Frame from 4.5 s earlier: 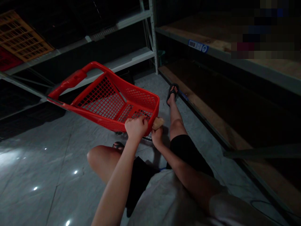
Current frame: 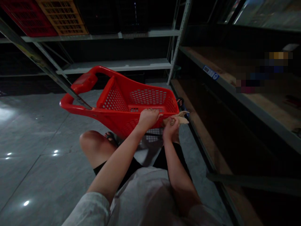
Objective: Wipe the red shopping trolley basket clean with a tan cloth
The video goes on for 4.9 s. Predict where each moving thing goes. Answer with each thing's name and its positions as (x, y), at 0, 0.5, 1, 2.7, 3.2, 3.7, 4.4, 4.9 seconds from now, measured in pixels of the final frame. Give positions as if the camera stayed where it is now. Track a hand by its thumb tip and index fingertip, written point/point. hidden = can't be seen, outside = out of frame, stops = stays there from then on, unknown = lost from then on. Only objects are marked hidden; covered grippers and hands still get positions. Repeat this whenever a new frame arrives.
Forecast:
tan cloth: (178, 119) (174, 116) (172, 123) (170, 121) (169, 117) (161, 126) (154, 129) (157, 122)
left hand: (161, 115)/(156, 114) (161, 116)/(156, 115) (139, 109)/(135, 110) (142, 111)/(136, 115) stops
right hand: (172, 117)/(171, 116) (169, 116)/(170, 113) (165, 122)/(168, 121) (165, 121)/(166, 118) (163, 117)/(165, 113) (158, 127)/(157, 127) (155, 131)/(154, 128) (156, 125)/(157, 121)

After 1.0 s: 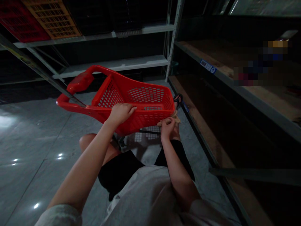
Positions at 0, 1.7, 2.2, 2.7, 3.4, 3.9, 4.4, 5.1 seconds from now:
tan cloth: (171, 121) (170, 118) (168, 114) (161, 125) (154, 128) (156, 121) (163, 117) (167, 112)
left hand: (137, 108)/(133, 110) (140, 110)/(134, 115) (140, 110)/(135, 114) stops
right hand: (164, 120)/(167, 118) (164, 119)/(165, 116) (162, 115)/(164, 111) (157, 125)/(156, 126) (155, 130)/(153, 127) (156, 124)/(157, 119) (170, 112)/(173, 111) (171, 114)/(177, 108)

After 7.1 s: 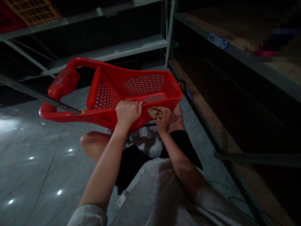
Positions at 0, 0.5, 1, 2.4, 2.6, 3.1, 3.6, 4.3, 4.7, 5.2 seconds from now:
red shopping trolley: (122, 94) (122, 91) (119, 91) (120, 92) (119, 91) (121, 93) (117, 91) (118, 91) (123, 88) (123, 85)
tan cloth: (155, 113) (146, 95) (145, 115) (141, 125) (133, 109) (142, 125) (131, 105) (127, 101) (143, 118) (137, 99)
left hand: (141, 102)/(136, 108) (134, 101)/(134, 101) (124, 100)/(121, 104) (124, 99)/(120, 104) (124, 100)/(120, 104) (124, 100)/(119, 104) (111, 100)/(110, 102) (114, 99)/(117, 103) (124, 94)/(124, 98) (123, 95)/(125, 98)
right hand: (160, 115)/(158, 111) (147, 99)/(146, 95) (150, 113)/(147, 111) (144, 123)/(141, 122) (137, 109)/(135, 106) (145, 125)/(142, 125) (135, 110)/(131, 107) (129, 100)/(125, 98) (146, 119)/(144, 117) (135, 105)/(132, 104)

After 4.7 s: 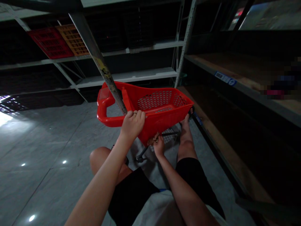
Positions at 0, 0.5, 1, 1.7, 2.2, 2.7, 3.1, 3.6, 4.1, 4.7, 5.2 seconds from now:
tan cloth: (154, 139) (153, 120) (151, 150) (152, 142) (154, 129) (147, 145) (142, 112) (143, 112) (161, 110) (159, 117) (142, 100)
left hand: (144, 115)/(142, 119) (142, 116)/(142, 119) (143, 116)/(143, 120) (147, 115)/(146, 119) (148, 118)/(150, 118) (116, 110)/(117, 117) (121, 108)/(124, 119) (129, 109)/(130, 121) (129, 110)/(133, 121) (133, 111)/(136, 121) (134, 110)/(137, 122)
right hand: (156, 141)/(155, 138) (150, 126)/(148, 125) (152, 148)/(151, 147) (153, 142)/(155, 140) (154, 127)/(157, 125) (149, 140)/(151, 139) (141, 119)/(144, 118) (149, 113)/(146, 109) (165, 107)/(160, 108) (161, 111)/(156, 110) (152, 85)/(147, 83)

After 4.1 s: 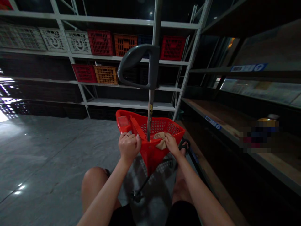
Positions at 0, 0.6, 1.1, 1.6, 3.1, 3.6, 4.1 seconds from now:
red shopping trolley: (150, 133) (151, 136) (151, 137) (151, 136) (151, 139) (152, 138) (154, 139)
tan cloth: (161, 140) (158, 146) (149, 130) (145, 136) (146, 139) (158, 136) (142, 130)
left hand: (138, 136)/(138, 145) (140, 137)/(140, 146) (142, 137)/(141, 147) (142, 137)/(142, 145) (138, 131)/(139, 131) (151, 143)/(155, 141) (135, 133)/(144, 130)
right hand: (164, 138)/(160, 138) (161, 141)/(157, 139) (158, 121)/(154, 119) (149, 128)/(150, 130) (153, 145)/(156, 130) (159, 145)/(155, 152) (163, 147)/(159, 154)

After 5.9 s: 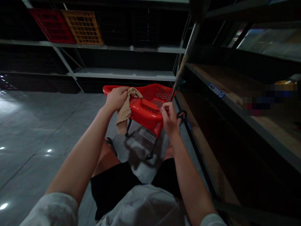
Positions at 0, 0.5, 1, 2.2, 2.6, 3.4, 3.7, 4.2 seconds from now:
red shopping trolley: (146, 107) (145, 109) (144, 108) (143, 107) (144, 105) (145, 106) (148, 101) (146, 108)
tan cloth: (126, 108) (144, 123) (140, 120) (125, 114) (117, 122) (128, 123) (149, 128) (148, 115)
left hand: (126, 92)/(131, 94) (147, 100)/(150, 103) (142, 104)/(143, 106) (125, 101)/(126, 106) (144, 106)/(146, 101) (129, 105)/(129, 108) (149, 106)/(145, 112) (136, 111)/(142, 113)
right hand: (163, 107)/(161, 110) (154, 107)/(155, 108) (156, 103)/(157, 106) (165, 96)/(162, 95) (164, 96)/(161, 99) (174, 94)/(169, 93) (167, 94)/(159, 95) (172, 98)/(167, 103)

